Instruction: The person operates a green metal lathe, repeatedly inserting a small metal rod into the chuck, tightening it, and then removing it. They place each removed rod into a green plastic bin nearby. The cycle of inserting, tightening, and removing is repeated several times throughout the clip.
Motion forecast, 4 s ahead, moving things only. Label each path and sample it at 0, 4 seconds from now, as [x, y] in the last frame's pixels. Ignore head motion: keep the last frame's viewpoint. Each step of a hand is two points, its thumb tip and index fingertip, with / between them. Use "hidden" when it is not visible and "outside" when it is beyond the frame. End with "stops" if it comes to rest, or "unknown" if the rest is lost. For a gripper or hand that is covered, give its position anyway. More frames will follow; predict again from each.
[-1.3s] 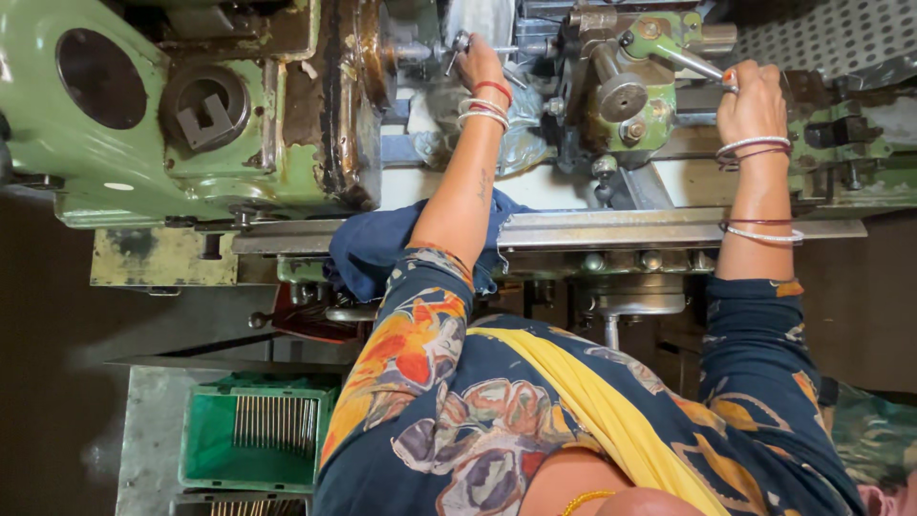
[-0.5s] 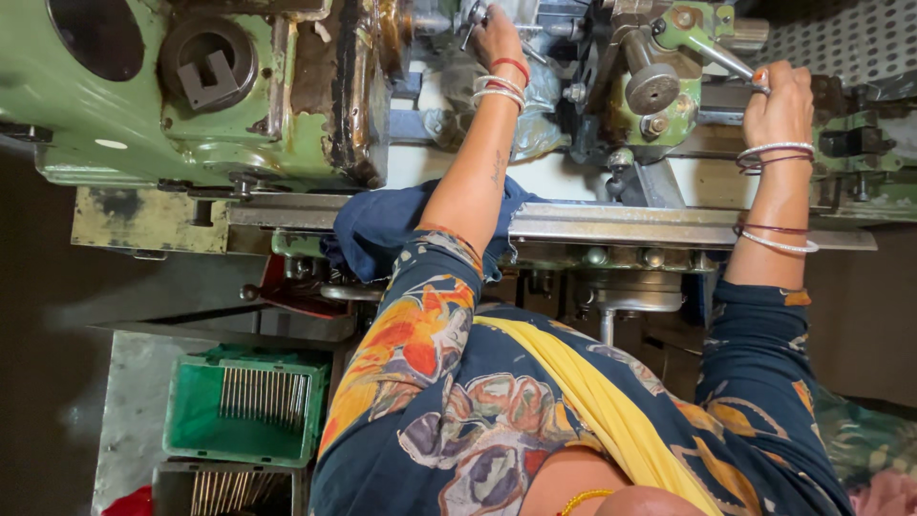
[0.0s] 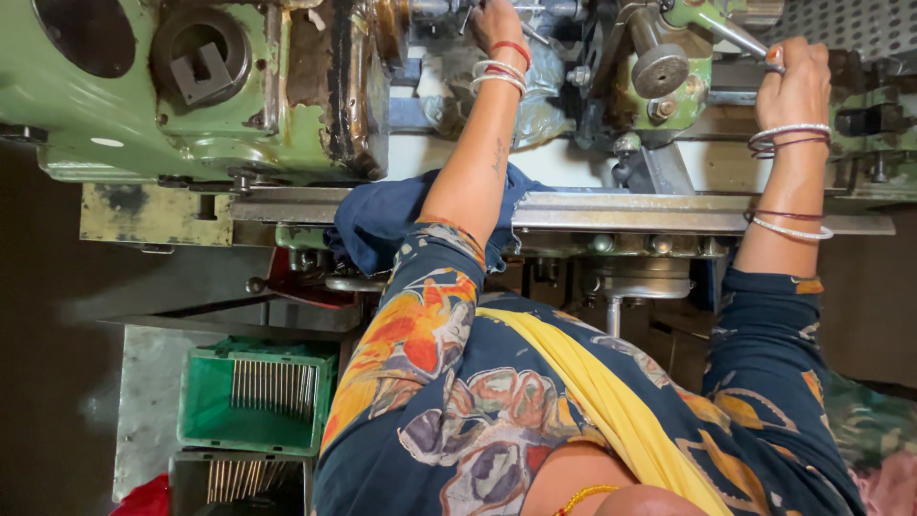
left hand: outside [390, 81]/[355, 46]
right hand: [780, 58]/[774, 52] [699, 253]/[701, 252]

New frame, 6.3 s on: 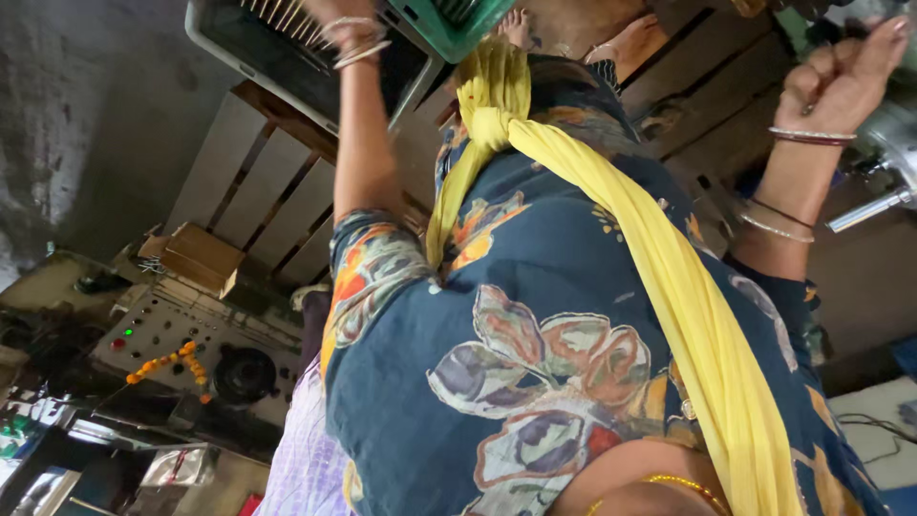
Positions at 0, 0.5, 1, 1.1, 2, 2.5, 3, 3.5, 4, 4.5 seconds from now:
right hand: [902, 29]/[871, 36] [893, 40]/[883, 42] outside outside outside outside [821, 23]/[799, 36] [805, 31]/[779, 46] unknown

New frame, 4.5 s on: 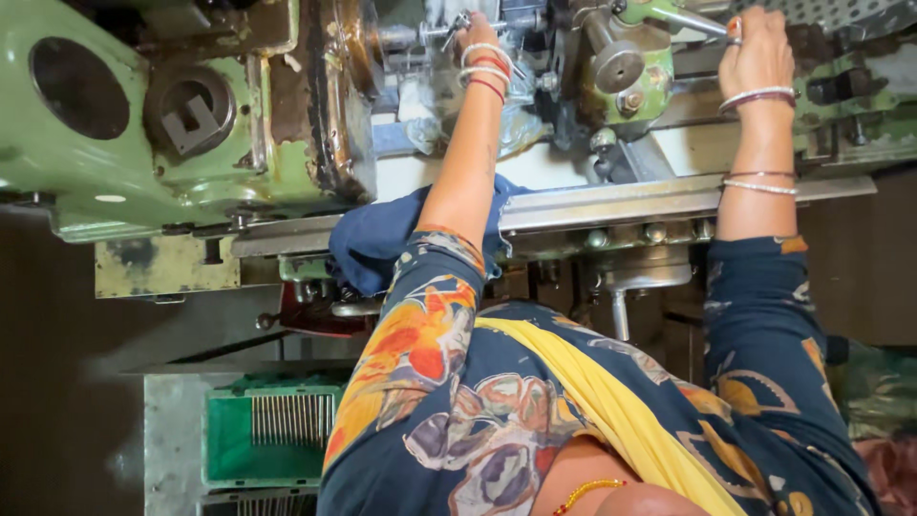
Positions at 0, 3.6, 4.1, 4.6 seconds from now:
steel rod with round head: [481, 34] hidden hidden [356, 76]

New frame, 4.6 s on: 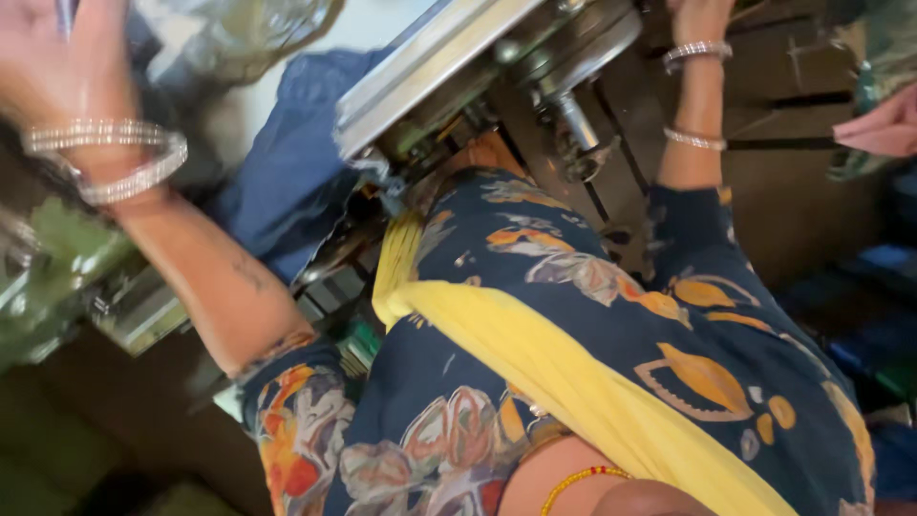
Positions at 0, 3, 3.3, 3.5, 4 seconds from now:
steel rod with round head: [66, 17] [417, 385] hidden hidden hidden
steel rod with round head: hidden hidden hidden [419, 216] [393, 255]
left hand: outside [398, 378]/[389, 382] [357, 306]/[361, 293] [419, 229]/[398, 211] [386, 233]/[375, 208]

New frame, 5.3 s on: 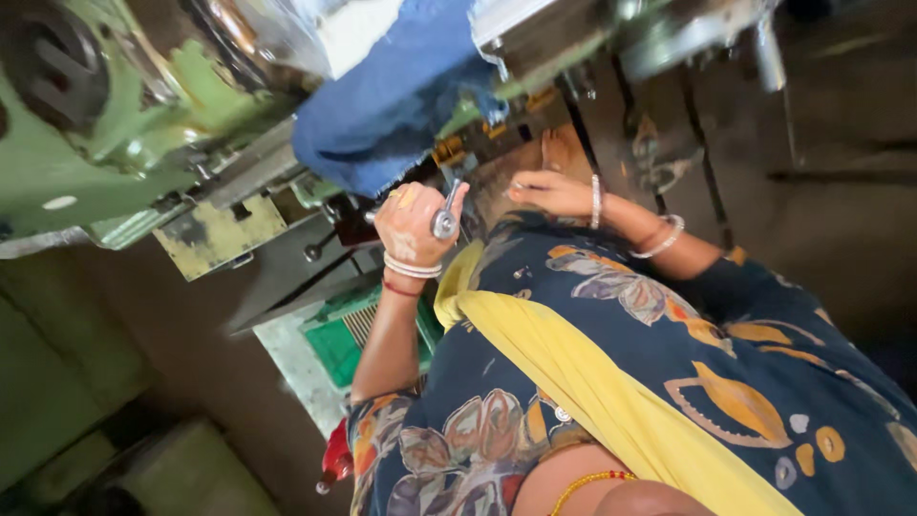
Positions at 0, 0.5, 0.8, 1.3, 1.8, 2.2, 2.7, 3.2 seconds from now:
steel rod with round head: [421, 221] [303, 176] [336, 76] outside outside outside outside outside
left hand: [466, 186]/[435, 216] [348, 108]/[316, 150] unknown
right hand: [512, 193]/[517, 201] outside unknown

